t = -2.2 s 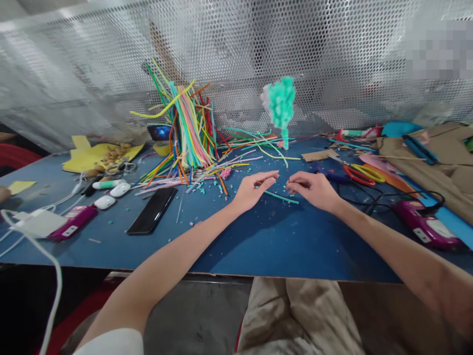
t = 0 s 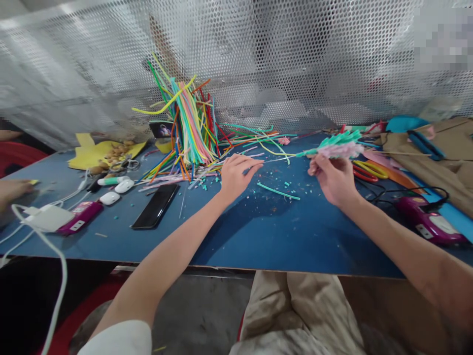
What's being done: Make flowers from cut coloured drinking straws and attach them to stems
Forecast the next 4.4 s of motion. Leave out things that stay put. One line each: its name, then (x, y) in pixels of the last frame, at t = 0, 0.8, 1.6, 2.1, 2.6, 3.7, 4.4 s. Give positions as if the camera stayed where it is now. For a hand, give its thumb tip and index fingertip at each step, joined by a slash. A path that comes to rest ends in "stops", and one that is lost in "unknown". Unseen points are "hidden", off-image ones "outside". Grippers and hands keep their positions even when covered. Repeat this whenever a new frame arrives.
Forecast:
green and pink pipe-cleaner flower on wire stem: (336, 147) (325, 133) (315, 153) (311, 161) (311, 156) (324, 160) (311, 164)
short teal pipe cleaner: (279, 192) (284, 195) (279, 178) (282, 180) (281, 180) (287, 177) (280, 173)
left hand: (261, 168)/(263, 163) (281, 193)/(283, 188) (278, 176)/(277, 179) (283, 181)/(280, 181) (281, 183)/(284, 176) (281, 183)/(288, 177) (277, 179)/(278, 174)
right hand: (316, 159)/(317, 164) (324, 149)/(322, 151) (295, 174)/(294, 169) (289, 183)/(288, 177) (291, 179)/(291, 174) (289, 181)/(291, 177) (289, 196)/(282, 192)

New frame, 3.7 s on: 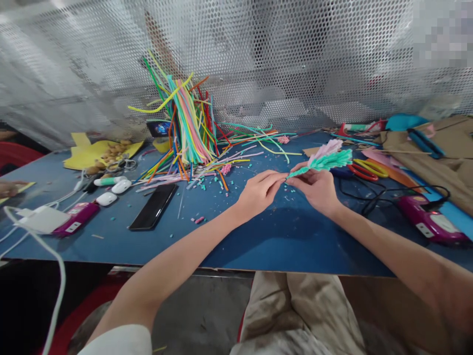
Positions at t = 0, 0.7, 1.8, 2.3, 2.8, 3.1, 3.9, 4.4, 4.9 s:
green and pink pipe-cleaner flower on wire stem: (325, 159) (312, 163) (315, 179) (308, 184) (307, 186) (305, 188) (303, 189) (301, 188) (305, 187)
left hand: (281, 183)/(288, 177) (277, 178)/(278, 174) (288, 198)/(291, 192) (284, 180)/(283, 182) (285, 182)/(285, 188) (286, 182)/(283, 190) (287, 183)/(282, 187) (285, 179)/(282, 183) (284, 186)/(283, 190)
right hand: (289, 180)/(292, 176) (290, 195)/(283, 192) (299, 177)/(295, 177) (292, 185)/(288, 187) (290, 187)/(288, 187) (292, 185)/(287, 185) (292, 187)/(294, 196) (295, 184)/(292, 190) (290, 190)/(290, 199)

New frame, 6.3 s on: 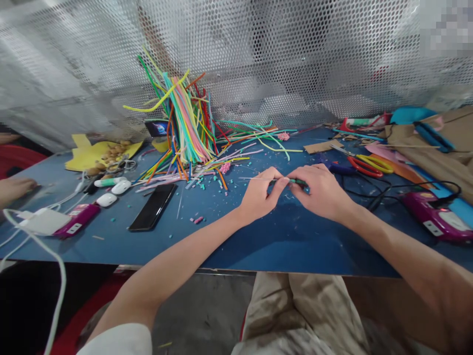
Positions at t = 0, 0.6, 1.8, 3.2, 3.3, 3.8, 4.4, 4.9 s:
green and pink pipe-cleaner flower on wire stem: (302, 183) (308, 184) (311, 199) (306, 187) (304, 186) (312, 201) (307, 187) (293, 182)
short teal pipe cleaner: (289, 181) (285, 181) (288, 187) (289, 183) (289, 183) (250, 172) (242, 168) (246, 170)
left hand: (286, 184)/(284, 187) (280, 180)/(277, 187) (284, 189)/(285, 187) (286, 187)/(286, 187) (285, 187)/(286, 186) (283, 195)/(289, 194) (281, 193)/(286, 190) (287, 186)/(283, 186)
right hand: (292, 185)/(288, 185) (291, 185)/(289, 182) (293, 190)/(286, 187) (295, 186)/(293, 189) (295, 186)/(292, 188) (292, 197)/(288, 202) (290, 188)/(286, 189) (297, 189)/(287, 186)

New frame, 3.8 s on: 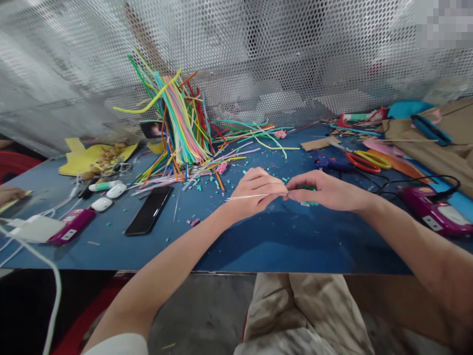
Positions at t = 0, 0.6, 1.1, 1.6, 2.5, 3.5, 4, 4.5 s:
green and pink pipe-cleaner flower on wire stem: (310, 200) (304, 186) (290, 181) (308, 200) (306, 176) (325, 160) (340, 158) (329, 155)
short teal pipe cleaner: (245, 173) (237, 169) (241, 170) (245, 172) (284, 176) (282, 185) (286, 177) (282, 184)
left hand: (279, 194)/(286, 193) (277, 193)/(283, 189) (283, 186)/(279, 185) (282, 201)/(289, 200) (283, 183)/(283, 181) (278, 183)/(280, 184) (283, 188)/(284, 188) (276, 183)/(278, 184)
right hand: (289, 197)/(285, 201) (286, 188)/(282, 188) (294, 188)/(283, 185) (293, 198)/(292, 203) (294, 176)/(293, 178) (294, 188)/(288, 188) (296, 174)/(292, 174) (296, 183)/(291, 184)

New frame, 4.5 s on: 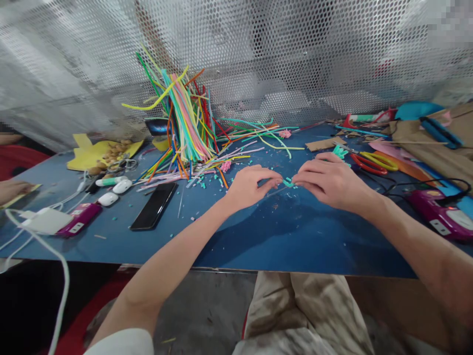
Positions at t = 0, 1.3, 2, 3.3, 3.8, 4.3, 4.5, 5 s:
green and pink pipe-cleaner flower on wire stem: (336, 155) (340, 161) (311, 181) (311, 181) (309, 187) (307, 188) (339, 171) (316, 183)
left hand: (281, 182)/(282, 183) (279, 177)/(282, 177) (281, 181)/(283, 181) (286, 186)/(285, 182) (285, 189)/(285, 184) (285, 190)/(284, 187) (284, 191)/(285, 194) (288, 194)/(282, 201)
right hand: (302, 182)/(296, 184) (302, 176)/(293, 177) (297, 185)/(295, 184) (298, 182)/(295, 182) (295, 191)/(294, 195) (295, 191)/(292, 193) (297, 193)/(293, 195) (299, 182)/(293, 182)

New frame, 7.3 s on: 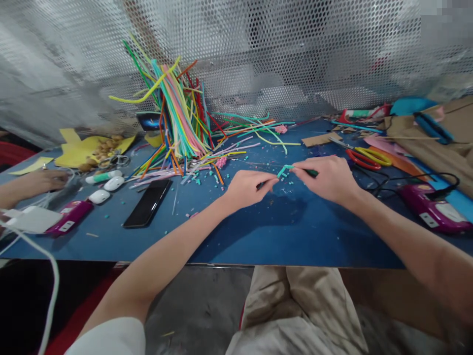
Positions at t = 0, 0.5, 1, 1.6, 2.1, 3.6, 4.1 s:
green and pink pipe-cleaner flower on wire stem: (311, 173) (333, 163) (313, 173) (342, 158) (312, 174) (350, 164) (311, 186)
short teal pipe cleaner: (283, 171) (280, 192) (282, 170) (281, 186) (281, 169) (282, 177) (277, 188)
left hand: (277, 182)/(278, 182) (275, 186)/(275, 187) (276, 181)/(280, 185) (273, 181)/(276, 181) (280, 186)/(279, 189) (274, 182)/(271, 182) (272, 183)/(272, 191)
right hand: (297, 169)/(292, 170) (295, 192)/(289, 193) (295, 172)/(289, 171) (300, 185)/(293, 188) (295, 171)/(289, 172) (299, 176)/(294, 176) (295, 189)/(285, 190)

